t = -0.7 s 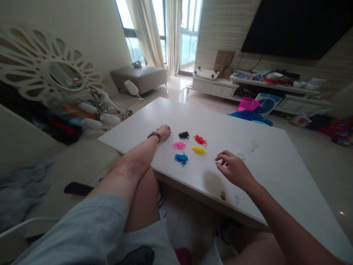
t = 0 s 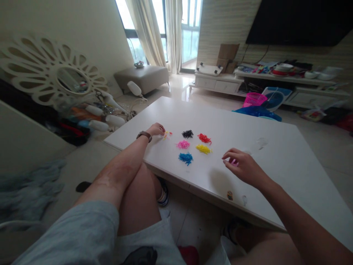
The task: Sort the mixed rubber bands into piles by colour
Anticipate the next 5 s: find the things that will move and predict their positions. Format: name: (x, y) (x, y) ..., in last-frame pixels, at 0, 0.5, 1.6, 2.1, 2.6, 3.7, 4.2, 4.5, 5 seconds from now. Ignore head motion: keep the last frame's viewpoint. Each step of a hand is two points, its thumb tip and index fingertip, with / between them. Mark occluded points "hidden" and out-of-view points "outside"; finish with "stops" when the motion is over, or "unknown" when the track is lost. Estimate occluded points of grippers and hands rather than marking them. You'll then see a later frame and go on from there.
red rubber band: hidden hidden hidden (166, 135) (157, 132) (192, 144) (208, 154) (209, 155) (211, 156)
left hand: (164, 135)/(165, 133) (164, 136)/(167, 134) (165, 136)/(166, 135) (165, 136)/(165, 136) (160, 132)/(159, 130) (194, 146)/(193, 143) (209, 160)/(210, 155) (209, 161)/(209, 156) (211, 158)/(210, 156)
right hand: (224, 161)/(222, 162) (222, 162)/(220, 164) (221, 165)/(220, 167) (221, 165)/(220, 168) (221, 166)/(220, 168) (214, 161)/(213, 162) (209, 158)/(206, 156) (210, 158)/(207, 160) (213, 159)/(209, 159)

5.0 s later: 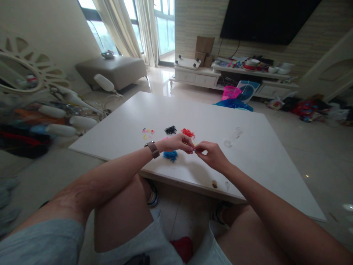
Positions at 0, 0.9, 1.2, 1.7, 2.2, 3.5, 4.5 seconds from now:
red rubber band: (195, 150) hidden hidden (187, 143) (195, 143) (192, 138) (194, 135)
left hand: (195, 151)/(194, 150) (187, 141)/(184, 139) (186, 141)/(184, 139) (188, 144)/(187, 142) (187, 139)/(184, 138) (167, 137)/(168, 137) (153, 124)/(152, 123)
right hand: (197, 152)/(193, 153) (182, 157)/(178, 158) (179, 156)/(177, 156) (188, 143)/(188, 144) (197, 143)/(195, 144) (193, 139)/(194, 140) (195, 137)/(193, 134)

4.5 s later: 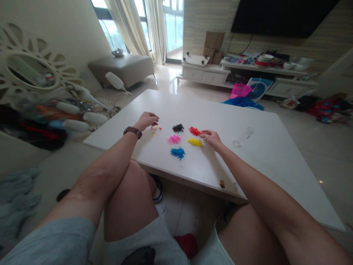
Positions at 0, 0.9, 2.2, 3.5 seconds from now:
left hand: (161, 121)/(159, 121) (154, 132)/(153, 131) (157, 126)/(158, 124) (160, 130)/(159, 128)
right hand: (202, 136)/(200, 132) (204, 147)/(201, 147) (206, 151)/(203, 152) (205, 153)/(202, 154)

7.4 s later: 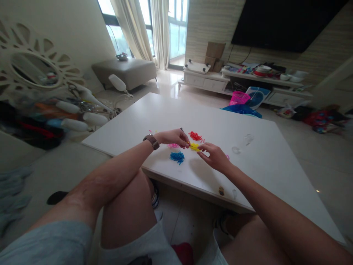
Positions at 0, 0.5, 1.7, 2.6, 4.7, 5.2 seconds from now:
red rubber band: (189, 145) (198, 150) hidden (193, 141) hidden hidden
left hand: (189, 149)/(190, 147) (197, 156)/(198, 153) (185, 132)/(184, 131) (192, 143)/(193, 143) unknown
right hand: (198, 152)/(197, 151) (199, 152)/(196, 153) (207, 148)/(204, 149) (208, 148)/(205, 148) (211, 150)/(208, 148) (210, 151)/(208, 151)

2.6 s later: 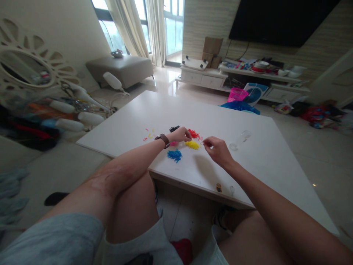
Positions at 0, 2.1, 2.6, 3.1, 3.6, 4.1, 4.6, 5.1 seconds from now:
right hand: (206, 145)/(202, 145) (208, 147)/(206, 146) (207, 148)/(205, 149) (206, 149)/(205, 150) (205, 150)/(204, 152) (193, 167)/(193, 169) (190, 173)/(190, 177) (198, 161)/(198, 165)

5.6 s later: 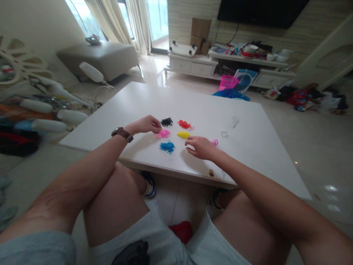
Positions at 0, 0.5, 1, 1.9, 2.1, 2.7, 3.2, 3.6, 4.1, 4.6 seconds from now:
left hand: (160, 133)/(161, 132) (188, 140)/(187, 139) (191, 139)/(188, 136) (191, 137)/(189, 135) (191, 136)/(188, 135) (189, 137)/(187, 134) (183, 127)/(181, 124) (183, 125)/(181, 122) (189, 126)/(187, 123) (196, 135)/(193, 130)
right hand: (188, 149)/(186, 149) (186, 137)/(189, 138) (189, 135)/(189, 136) (188, 138)/(189, 137) (189, 137)/(189, 137) (191, 135)/(191, 134) (201, 130)/(202, 127) (200, 129)/(199, 125) (200, 129)/(199, 126) (193, 131)/(191, 131)

